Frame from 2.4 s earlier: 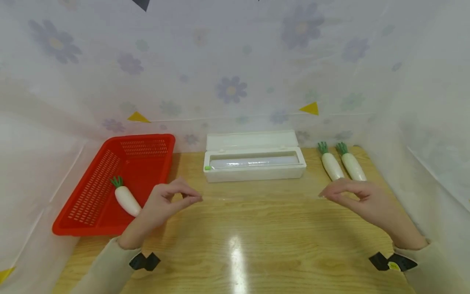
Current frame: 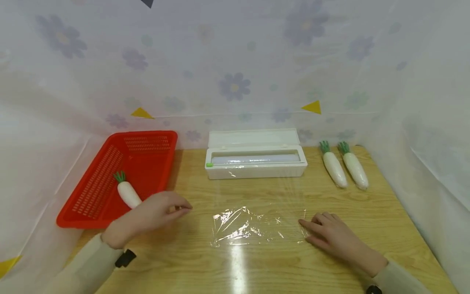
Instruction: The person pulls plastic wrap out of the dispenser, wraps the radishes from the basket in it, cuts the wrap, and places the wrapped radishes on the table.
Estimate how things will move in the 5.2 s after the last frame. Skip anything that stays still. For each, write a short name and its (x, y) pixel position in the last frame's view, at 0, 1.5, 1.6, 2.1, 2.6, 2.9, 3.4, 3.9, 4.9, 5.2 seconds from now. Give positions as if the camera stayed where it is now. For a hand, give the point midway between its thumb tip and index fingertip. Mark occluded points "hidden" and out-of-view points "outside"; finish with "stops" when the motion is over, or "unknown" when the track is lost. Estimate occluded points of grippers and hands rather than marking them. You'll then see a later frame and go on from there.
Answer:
white radish with green leaves: (128, 193) (135, 194) (135, 194) (135, 195) (130, 163) (147, 158) (216, 183) (262, 213) (269, 214) (267, 214)
left hand: (192, 212) (138, 195) (137, 192) (139, 192) (131, 151) (148, 146) (220, 186) (266, 214) (273, 215) (269, 213)

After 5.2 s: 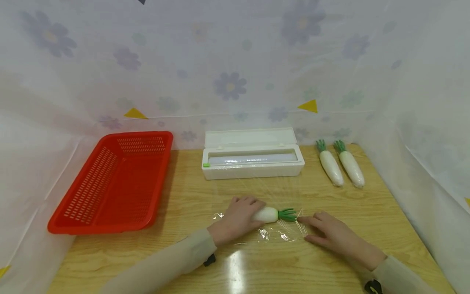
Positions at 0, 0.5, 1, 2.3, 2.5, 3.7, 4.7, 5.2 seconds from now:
white radish with green leaves: (265, 215) (259, 212) (259, 212) (259, 212) (259, 212) (259, 206) (258, 196) (258, 191)
clear plastic wrap sheet: (266, 229) (259, 222) (257, 224) (260, 206) (260, 206) (259, 200) (259, 193) (258, 190)
left hand: (267, 214) (236, 237) (227, 245) (224, 206) (224, 207) (253, 208) (249, 195) (247, 191)
right hand: (304, 229) (309, 241) (307, 238) (304, 203) (306, 198) (275, 207) (271, 194) (272, 191)

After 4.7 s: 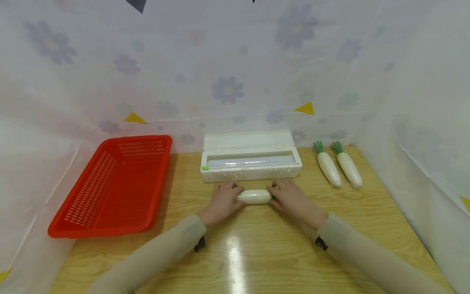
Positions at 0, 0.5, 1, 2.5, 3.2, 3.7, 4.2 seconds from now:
white radish with green leaves: (256, 197) (255, 192) (254, 189) (239, 186) stops
clear plastic wrap sheet: (256, 193) (255, 189) (252, 186) (234, 183) stops
left hand: (248, 196) (246, 193) (242, 189) (210, 164) stops
right hand: (270, 196) (270, 192) (269, 188) (255, 176) (219, 166) (208, 168) (213, 167)

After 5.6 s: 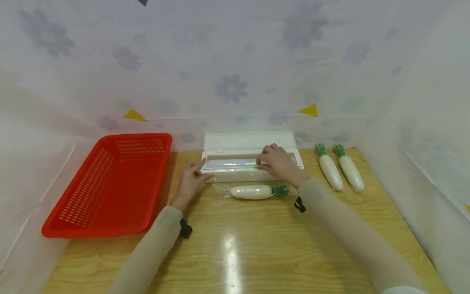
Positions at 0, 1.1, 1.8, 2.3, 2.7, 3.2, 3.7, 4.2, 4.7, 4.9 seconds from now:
white radish with green leaves: (256, 192) (256, 192) (256, 205) (254, 198) (250, 201) (251, 202) (255, 204) (257, 211) (258, 223) (258, 223)
clear plastic wrap sheet: (253, 190) (253, 190) (255, 204) (253, 197) (249, 200) (251, 201) (254, 203) (256, 209) (257, 220) (256, 219)
small green slide cutter: (256, 167) (299, 166) stops
left hand: (211, 166) (212, 167) (240, 186) (244, 194) (243, 193) (243, 189) (244, 191) (245, 199) (246, 215) (244, 217)
right hand: (260, 167) (304, 167) (272, 189) (267, 189) (265, 194) (263, 194) (265, 193) (265, 198) (268, 215) (267, 215)

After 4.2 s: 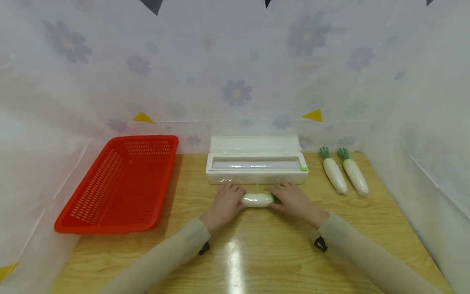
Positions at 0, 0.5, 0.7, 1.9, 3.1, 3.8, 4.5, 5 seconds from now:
white radish with green leaves: (258, 200) (258, 215) (258, 215) (255, 199) (257, 212) (258, 208) (259, 211) (261, 211)
clear plastic wrap sheet: (258, 198) (257, 212) (256, 211) (254, 199) (256, 212) (257, 208) (257, 211) (259, 211)
left hand: (249, 199) (249, 215) (248, 217) (246, 199) (243, 211) (242, 210) (228, 211) (241, 204)
right hand: (269, 198) (271, 215) (271, 215) (266, 199) (272, 209) (272, 208) (273, 211) (273, 211)

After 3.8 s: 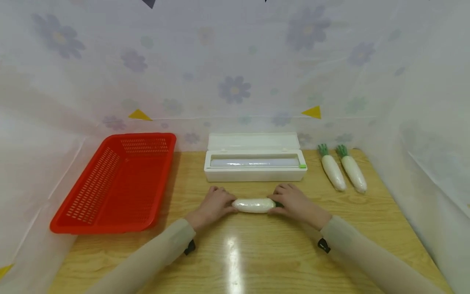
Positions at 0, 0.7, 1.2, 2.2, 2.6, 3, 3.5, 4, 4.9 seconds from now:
left hand: (240, 208) (226, 210) (240, 202) (246, 205) stops
right hand: (270, 206) (271, 208) (272, 209) (271, 208) (271, 207) (280, 202) (298, 202) (297, 200) (291, 200)

